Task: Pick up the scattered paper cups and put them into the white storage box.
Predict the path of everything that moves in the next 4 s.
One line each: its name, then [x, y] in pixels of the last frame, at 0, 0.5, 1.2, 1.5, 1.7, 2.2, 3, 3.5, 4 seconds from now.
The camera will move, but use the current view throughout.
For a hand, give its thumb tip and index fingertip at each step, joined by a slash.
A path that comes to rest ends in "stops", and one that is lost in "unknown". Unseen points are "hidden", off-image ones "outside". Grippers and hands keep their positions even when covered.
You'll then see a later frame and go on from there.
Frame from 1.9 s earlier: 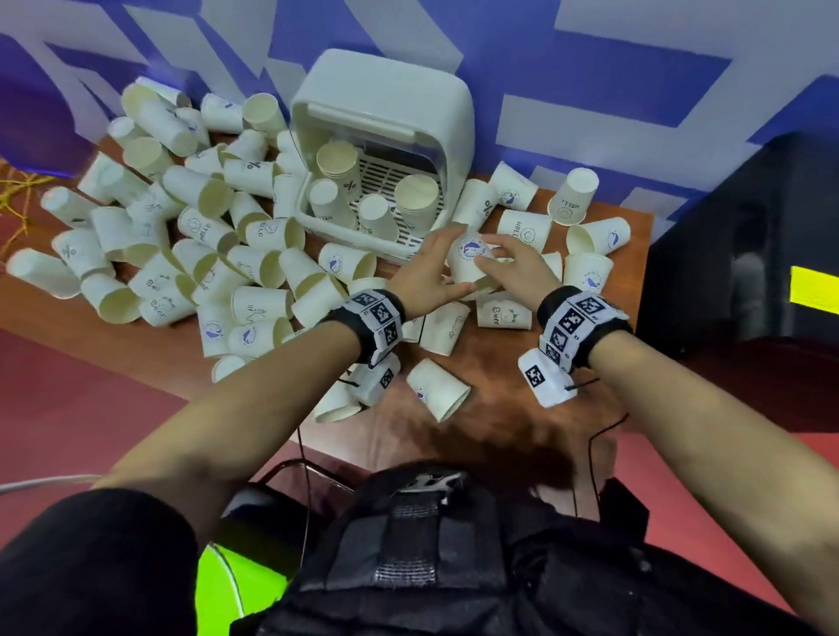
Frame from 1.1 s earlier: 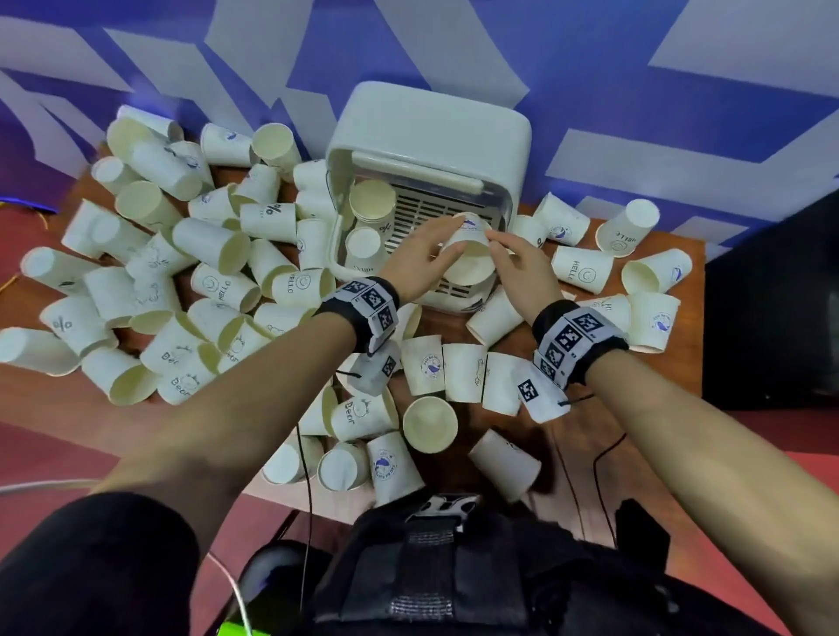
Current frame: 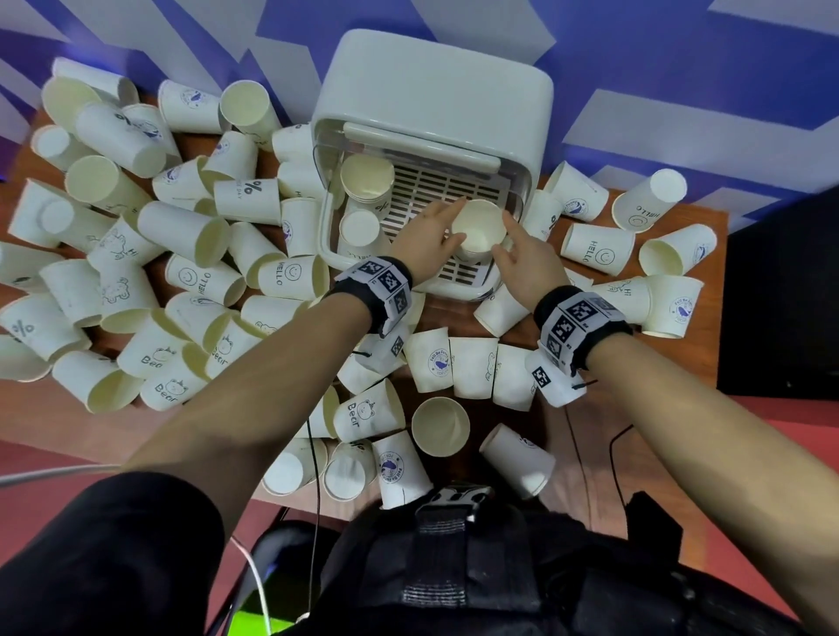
white paper cup with blue logo: [673, 306] [673, 306] [673, 306] [678, 309] [674, 307] [664, 313] [622, 286] [520, 236] [477, 210]
left hand: [462, 232]/[460, 197] [461, 237]/[458, 198] [628, 323]/[636, 290] [680, 332]/[685, 293] [687, 328]/[688, 283] [678, 342]/[684, 276] [623, 316]/[633, 251] [523, 275]/[506, 210] [471, 234]/[460, 185]
right hand: [496, 244]/[506, 211] [504, 267]/[512, 222] [691, 322]/[685, 293] [725, 319]/[715, 298] [718, 316]/[710, 295] [685, 318]/[696, 280] [657, 289]/[662, 272] [555, 272]/[554, 262] [502, 243]/[495, 226]

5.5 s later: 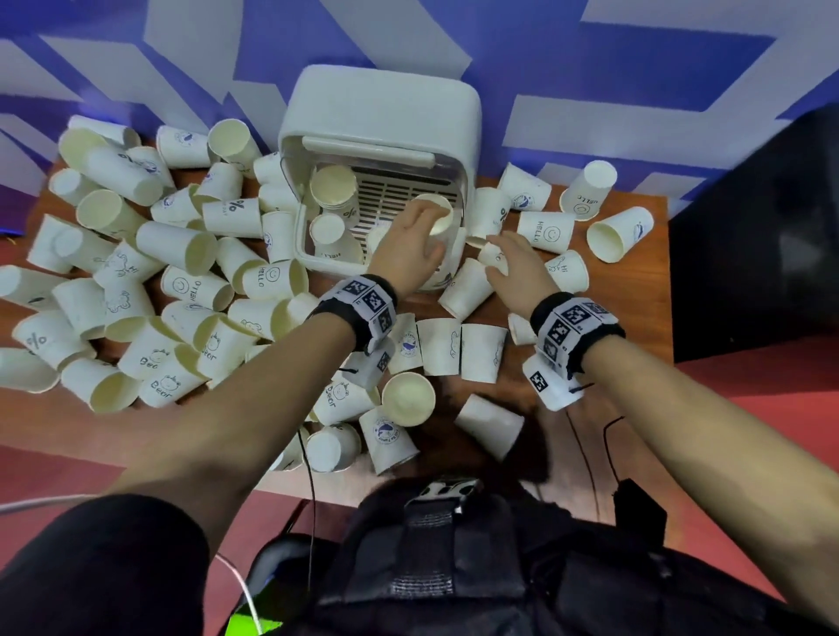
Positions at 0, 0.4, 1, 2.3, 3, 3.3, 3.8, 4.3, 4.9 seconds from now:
white paper cup with blue logo: [620, 233] [620, 233] [620, 233] [625, 232] [656, 189] [624, 218] [507, 226] [423, 215] [412, 202]
left hand: [439, 243]/[444, 211] [546, 266]/[550, 230] [628, 265]/[630, 227] [622, 249]/[615, 208] [629, 190]/[663, 153] [599, 216]/[625, 165] [477, 227]/[471, 195] [395, 222]/[403, 211] [393, 218]/[403, 218]
right hand: [492, 267]/[489, 238] [599, 281]/[599, 248] [669, 259]/[670, 233] [635, 237]/[645, 211] [690, 189]/[701, 157] [644, 231]/[650, 197] [522, 256]/[528, 213] [440, 236]/[440, 176] [449, 216]/[426, 201]

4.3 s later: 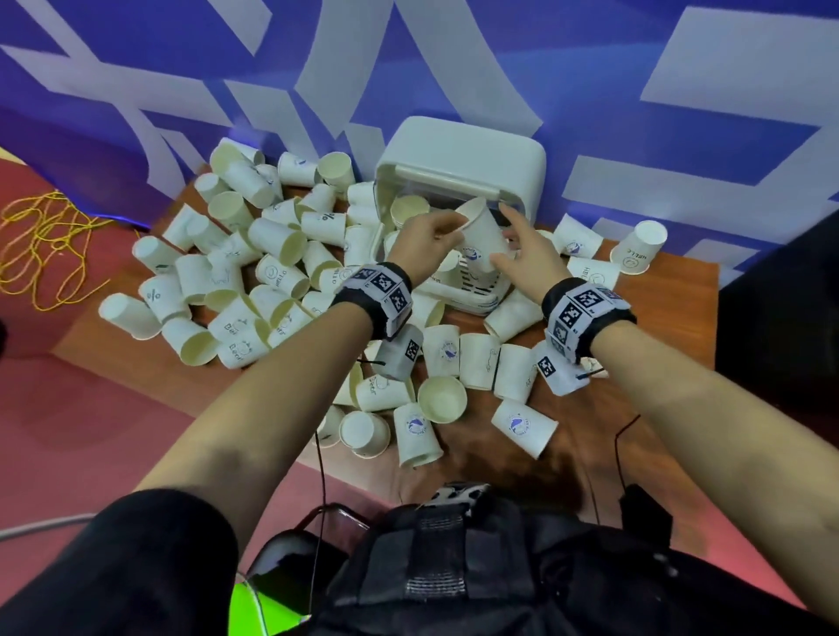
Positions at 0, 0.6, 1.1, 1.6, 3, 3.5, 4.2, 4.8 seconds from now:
white HELLO smiley paper cup: [638, 247] [638, 247] [638, 247] [638, 247] [638, 247] [644, 244] [660, 211] [591, 227]
left hand: [458, 236]/[465, 229] [455, 238]/[464, 239] [466, 258]/[475, 256] [472, 262]/[486, 246] [630, 253]/[621, 237] [633, 257]/[625, 242] [668, 228]/[635, 195] [582, 233]/[568, 229]
right hand: [493, 253]/[501, 205] [504, 241]/[486, 227] [504, 267]/[499, 243] [502, 274]/[508, 240] [668, 268]/[665, 252] [648, 276]/[657, 247] [678, 262]/[661, 220] [615, 269]/[601, 233]

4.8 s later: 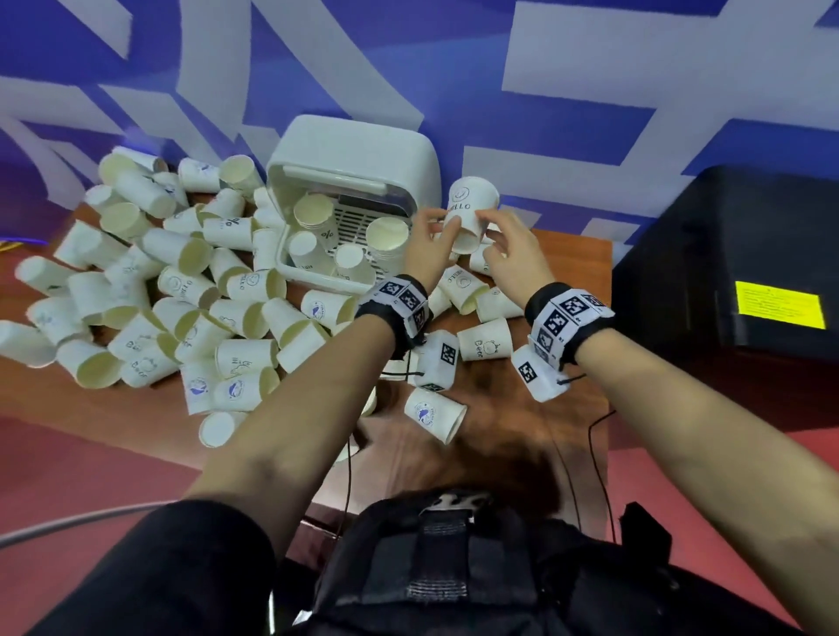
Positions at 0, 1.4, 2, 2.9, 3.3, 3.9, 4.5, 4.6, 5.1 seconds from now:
white HELLO smiley paper cup: [468, 214] [305, 238] [311, 250] [304, 249] stops
white Milk paper cup: [497, 304] [497, 304] [497, 304] [497, 304] [497, 304] [505, 300] [509, 281] [508, 276] [446, 274]
left hand: [459, 220]/[449, 218] [296, 244]/[283, 226] [294, 254]/[295, 239] [415, 278]/[418, 250] [478, 285]/[478, 250] [493, 302]/[494, 272] [505, 303]/[495, 263] [504, 299]/[493, 257] [444, 294]/[429, 257]
right hand: [489, 253]/[475, 219] [313, 245]/[304, 225] [321, 261]/[311, 242] [461, 285]/[450, 269] [532, 291]/[524, 273] [527, 300]/[521, 292] [528, 284]/[523, 286] [528, 279]/[522, 282] [470, 279]/[461, 254]

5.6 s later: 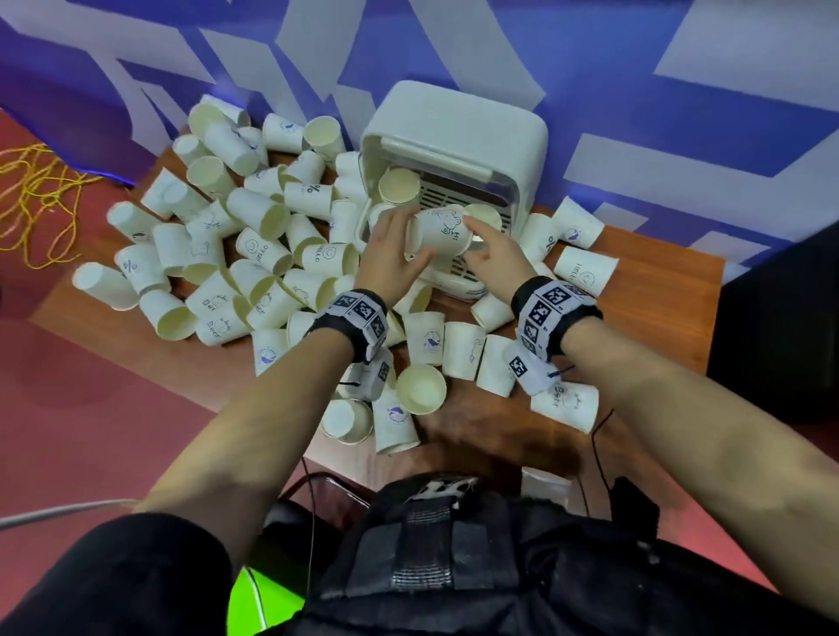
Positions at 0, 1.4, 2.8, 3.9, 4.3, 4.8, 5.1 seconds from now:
white Milk paper cup: [440, 231] [435, 222] [436, 212] stops
white Deer paper cup: [565, 404] [565, 404] [565, 404] [571, 422] [576, 355] [534, 322] [505, 301]
left hand: [432, 249]/[415, 210] [426, 233]/[425, 210] [520, 375]/[526, 351] [552, 420]/[540, 393] [548, 344]/[546, 322] [534, 283]/[515, 275] [490, 264]/[485, 263]
right hand: [470, 252]/[465, 217] [454, 234]/[439, 215] [565, 377]/[550, 368] [569, 454]/[569, 380] [576, 376]/[578, 318] [527, 329]/[527, 286] [502, 303]/[501, 264]

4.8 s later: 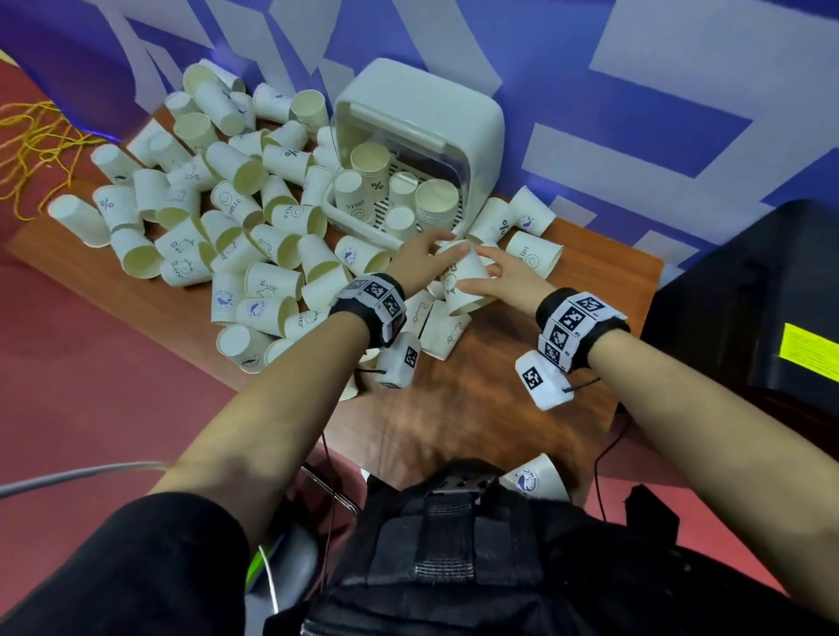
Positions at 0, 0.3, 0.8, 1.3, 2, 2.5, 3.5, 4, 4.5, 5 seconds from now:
white Deer paper cup: [464, 278] [442, 258] [390, 192] [393, 192] [401, 201] [405, 199] [401, 220] stops
white paper cup with blue logo: [535, 481] [535, 481] [535, 481] [535, 481] [535, 481] [535, 481] [535, 481] [535, 481] [519, 464] [516, 416]
left hand: [466, 241]/[456, 238] [431, 222]/[430, 225] [395, 178]/[383, 155] [397, 186]/[387, 161] [403, 201]/[398, 174] [404, 213]/[402, 176] [394, 230]/[393, 200] [495, 351]/[501, 322] [501, 484]/[541, 433] [499, 433]/[514, 386]
right hand: [456, 283]/[465, 249] [438, 259]/[444, 227] [393, 203]/[401, 153] [412, 196]/[401, 171] [420, 210]/[413, 190] [419, 205]/[412, 193] [436, 235]/[421, 224] [523, 356]/[516, 347] [546, 457]/[546, 450] [541, 406]/[537, 410]

